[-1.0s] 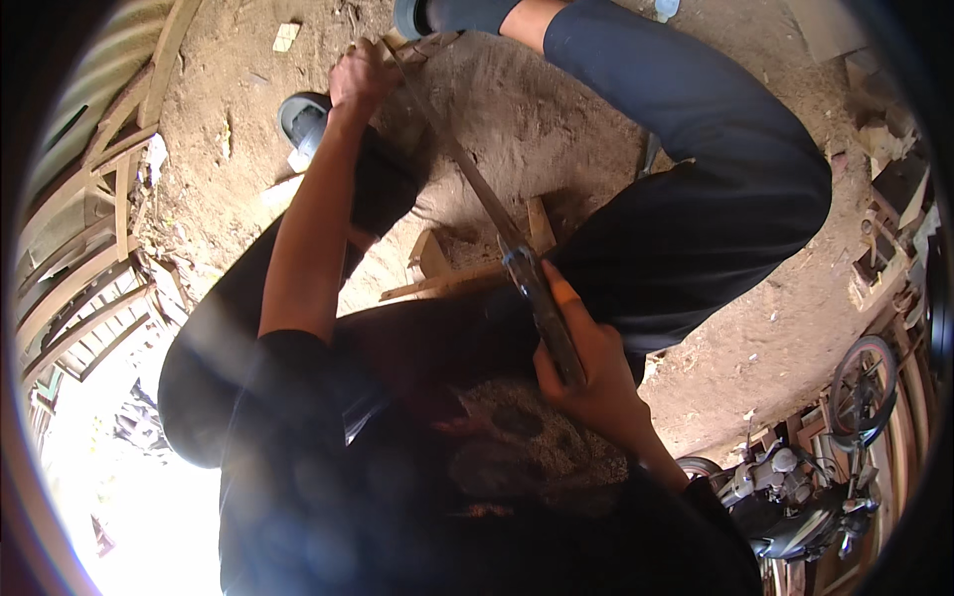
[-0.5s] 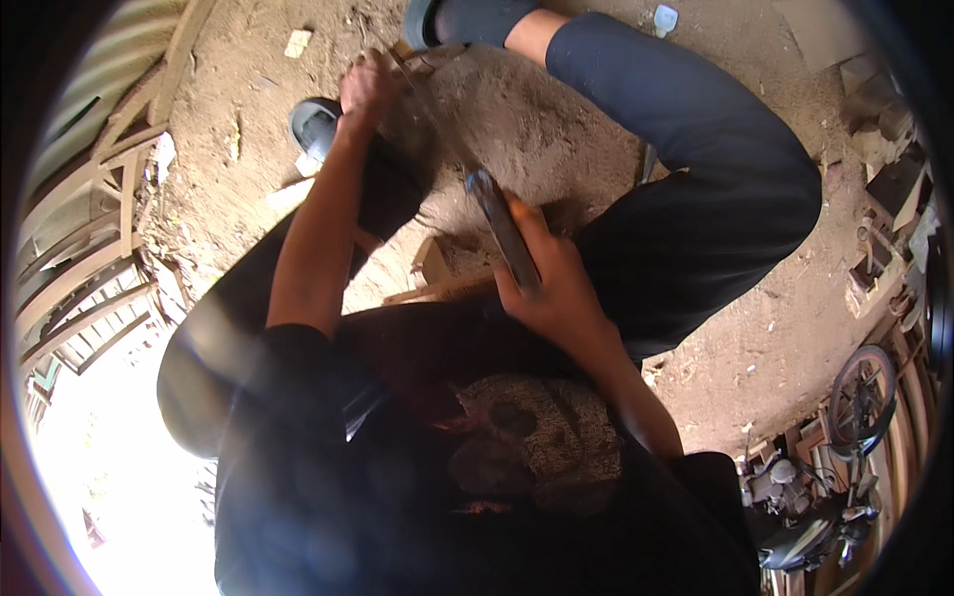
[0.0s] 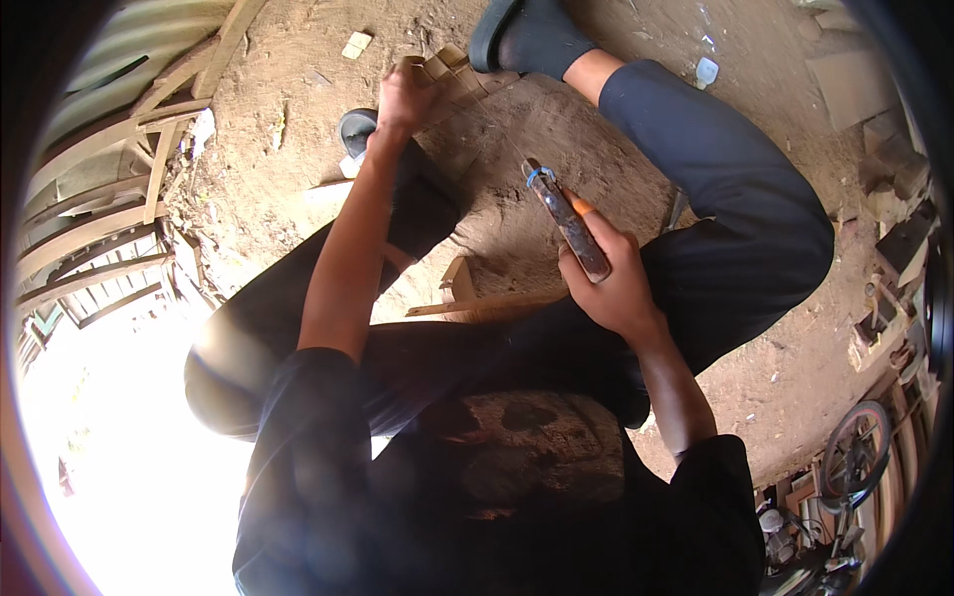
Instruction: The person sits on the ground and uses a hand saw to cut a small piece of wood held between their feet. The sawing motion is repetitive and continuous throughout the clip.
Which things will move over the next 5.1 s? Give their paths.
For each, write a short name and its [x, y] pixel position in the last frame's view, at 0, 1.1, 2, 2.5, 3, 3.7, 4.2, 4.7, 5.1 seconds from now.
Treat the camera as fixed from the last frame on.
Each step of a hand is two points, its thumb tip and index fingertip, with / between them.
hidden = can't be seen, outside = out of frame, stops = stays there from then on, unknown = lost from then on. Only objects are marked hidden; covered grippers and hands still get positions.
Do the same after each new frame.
hand saw with blue-tied handle: [528, 161] [520, 137] [527, 122] [526, 125] [525, 130] [524, 136] [520, 139] [519, 140] [538, 182]
small wooden block: [434, 69] [411, 69] [451, 73] [452, 73] [458, 77] [456, 78] [450, 77] [451, 75] [458, 75]
left hand: [450, 86]/[418, 63] [432, 56]/[425, 52] [465, 87]/[441, 76] [470, 91]/[441, 77] [472, 94]/[441, 73] [465, 92]/[443, 69] [466, 88]/[442, 71] [464, 89]/[441, 74] [478, 99]/[437, 67]
right hand: [569, 251]/[567, 193] [580, 241]/[578, 174] [583, 224]/[582, 161] [580, 224]/[575, 164] [577, 226]/[573, 168] [571, 228]/[568, 169] [570, 228]/[566, 168] [573, 232]/[566, 172] [595, 289]/[592, 223]

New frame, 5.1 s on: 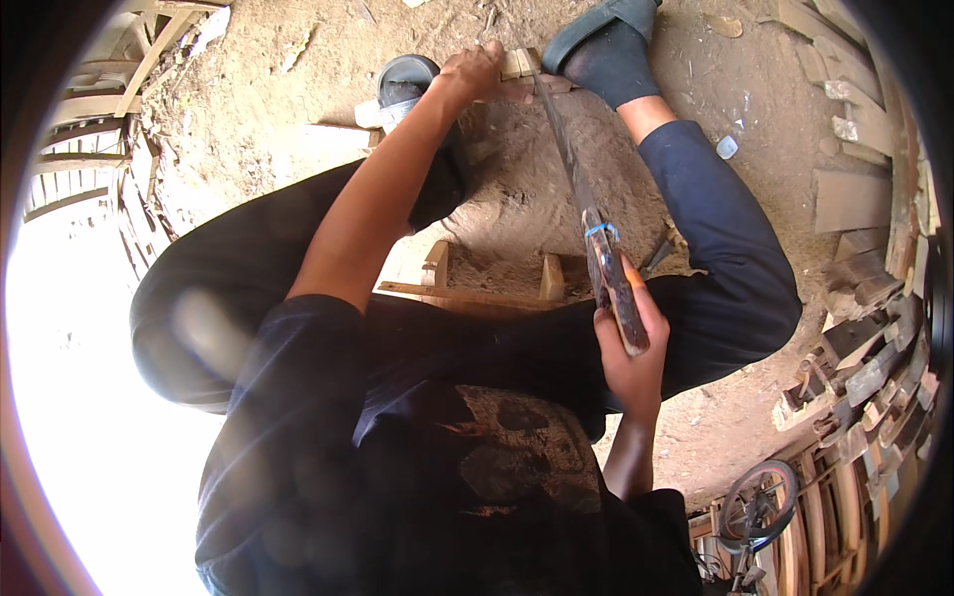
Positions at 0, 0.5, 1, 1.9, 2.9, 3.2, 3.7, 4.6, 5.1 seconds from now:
hand saw with blue-tied handle: [584, 200] [571, 246] [563, 247] [558, 233] [558, 190] [561, 179] [571, 231] [551, 199] [550, 234]
left hand: [519, 94]/[491, 49] [518, 94]/[491, 61] [516, 93]/[488, 57] [517, 95]/[490, 56] [524, 93]/[502, 55] [520, 95]/[499, 54] [523, 91]/[503, 61] [509, 81]/[500, 63] [505, 78]/[493, 59]
right hand: [606, 312]/[622, 253] [590, 386]/[608, 317] [571, 358]/[591, 297] [565, 348]/[586, 284] [579, 328]/[587, 274] [568, 319]/[581, 274] [583, 330]/[593, 287] [555, 329]/[581, 267] [550, 348]/[571, 288]

